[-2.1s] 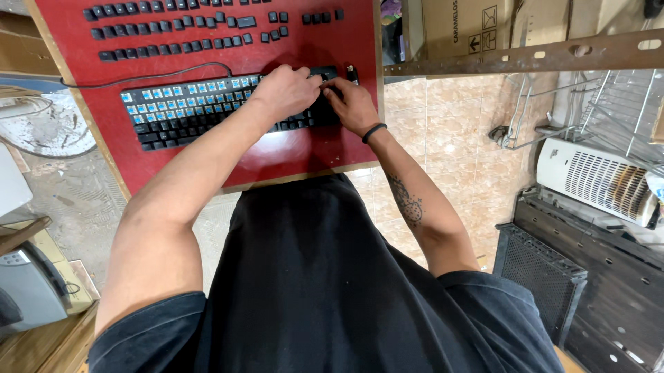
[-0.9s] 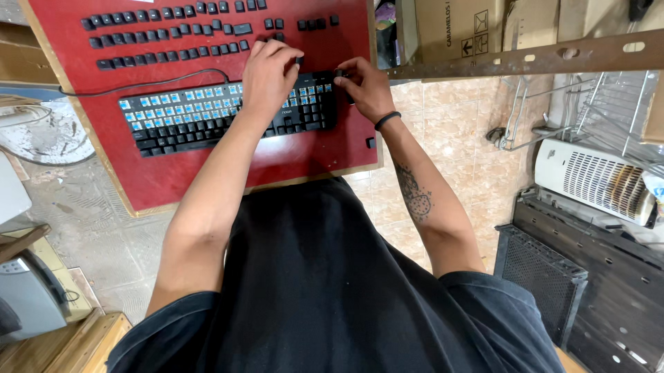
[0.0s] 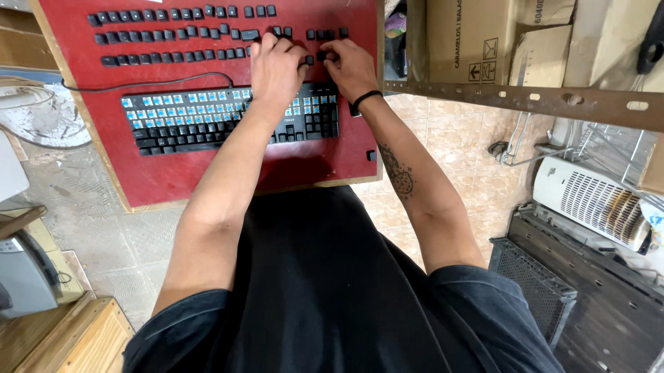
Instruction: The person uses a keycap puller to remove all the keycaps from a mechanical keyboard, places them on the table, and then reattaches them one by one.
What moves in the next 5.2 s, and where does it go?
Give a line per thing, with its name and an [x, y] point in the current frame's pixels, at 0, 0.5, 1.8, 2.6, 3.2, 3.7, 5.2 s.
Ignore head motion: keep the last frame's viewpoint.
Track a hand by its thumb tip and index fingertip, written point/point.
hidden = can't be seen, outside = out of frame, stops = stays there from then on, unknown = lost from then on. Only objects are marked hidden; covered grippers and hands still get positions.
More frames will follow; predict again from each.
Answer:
black keycap: hidden hidden hidden [329, 106] [334, 50] stops
left hand: [305, 63]/[304, 52] [307, 55]/[298, 46] [297, 125]/[293, 93] [300, 124]/[294, 90] [296, 123]/[292, 95] [299, 125]/[295, 96] [303, 118]/[305, 117]
right hand: [327, 61]/[320, 47] [327, 58]/[320, 45] [327, 118]/[325, 108] [326, 112]/[333, 103] [335, 53]/[333, 45] [336, 53]/[335, 45] [329, 122]/[326, 106]

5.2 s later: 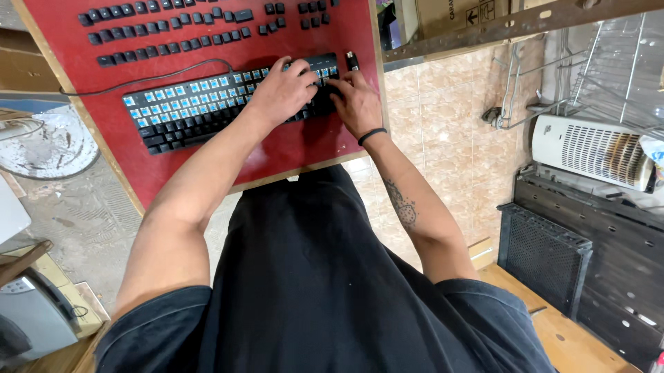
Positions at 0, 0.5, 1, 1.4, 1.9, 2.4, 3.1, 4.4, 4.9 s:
left hand: [308, 94]/[310, 93] [304, 98]/[313, 89] [305, 124]/[293, 78] [306, 122]/[295, 76] [308, 121]/[295, 76] [320, 100]/[315, 83] [321, 92]/[317, 84] [308, 97]/[308, 88] [317, 88]/[312, 96]
right hand: [334, 95]/[329, 78] [332, 95]/[328, 81] [316, 98]/[308, 95] [315, 92]/[313, 93] [323, 97]/[317, 90] [320, 101]/[316, 87] [320, 93]/[320, 87] [334, 69]/[337, 57] [341, 75]/[343, 59]

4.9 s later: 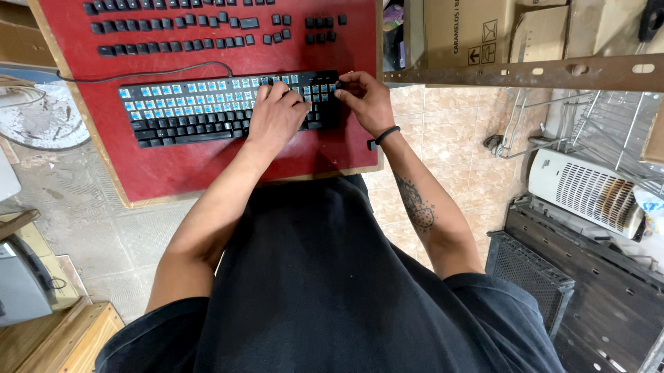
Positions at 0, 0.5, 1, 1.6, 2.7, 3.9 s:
left hand: [310, 102]/[305, 109] [309, 105]/[307, 98] [311, 101]/[301, 92] [305, 113]/[305, 105] [308, 104]/[303, 109] [315, 103]/[304, 90]
right hand: [336, 93]/[340, 77] [315, 101]/[307, 94] [308, 96]/[306, 84] [337, 87]/[341, 75] [335, 100]/[339, 89] [329, 97]/[337, 94]

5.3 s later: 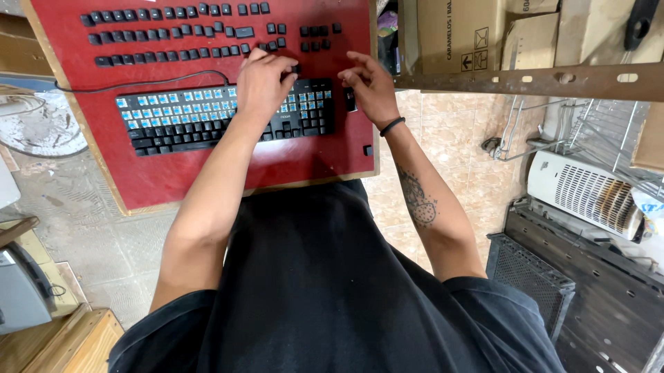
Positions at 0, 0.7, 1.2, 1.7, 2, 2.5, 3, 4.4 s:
left hand: [296, 74]/[296, 61] [304, 65]/[303, 54] [301, 110]/[301, 98] [300, 126]/[299, 102] stops
right hand: [347, 71]/[347, 53] [351, 88]/[347, 80] [324, 111]/[323, 103] [311, 112]/[313, 107] [312, 113]/[311, 108] [311, 112]/[317, 107] [314, 117]/[314, 106] [316, 118]/[319, 112]

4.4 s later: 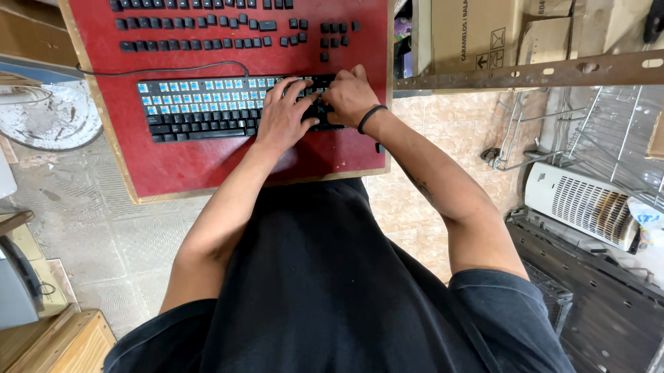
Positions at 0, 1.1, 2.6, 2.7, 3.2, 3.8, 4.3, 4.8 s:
black keycap: hidden hidden [357, 69] [352, 63] [338, 56] stops
left hand: [316, 120]/[316, 94] [317, 119]/[318, 94] [318, 117]/[317, 93] [318, 116]/[317, 93] [314, 70]/[316, 58] [322, 57]/[321, 48] [320, 62]/[319, 52] [322, 126]/[312, 87]
right hand: [330, 114]/[333, 108] [329, 110]/[330, 106] [353, 73]/[352, 67] [349, 66]/[348, 58] [338, 59]/[339, 50] [338, 56]/[339, 49] [343, 58]/[343, 50] [337, 117]/[335, 104]

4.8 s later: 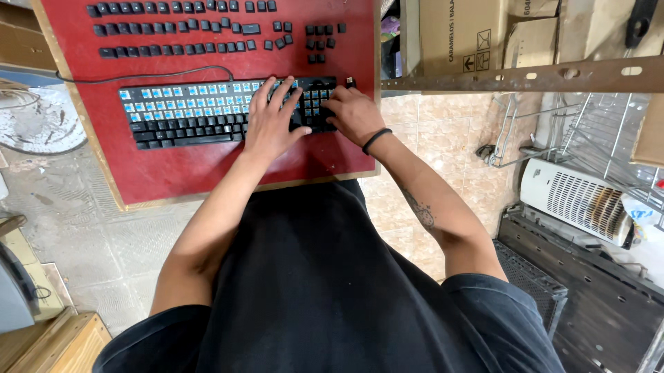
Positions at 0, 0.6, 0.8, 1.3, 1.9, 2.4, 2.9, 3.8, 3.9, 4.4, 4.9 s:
black keycap: hidden hidden hidden [346, 80] [335, 56] stops
right hand: [327, 120]/[324, 107] [321, 104]/[331, 110] [325, 114]/[327, 109] [340, 81]/[335, 75] [337, 56]/[335, 50] [340, 58]/[337, 54] [329, 117]/[331, 110] [327, 103]/[327, 109] [325, 109]/[336, 105] [328, 108]/[340, 102] [330, 108]/[337, 100]

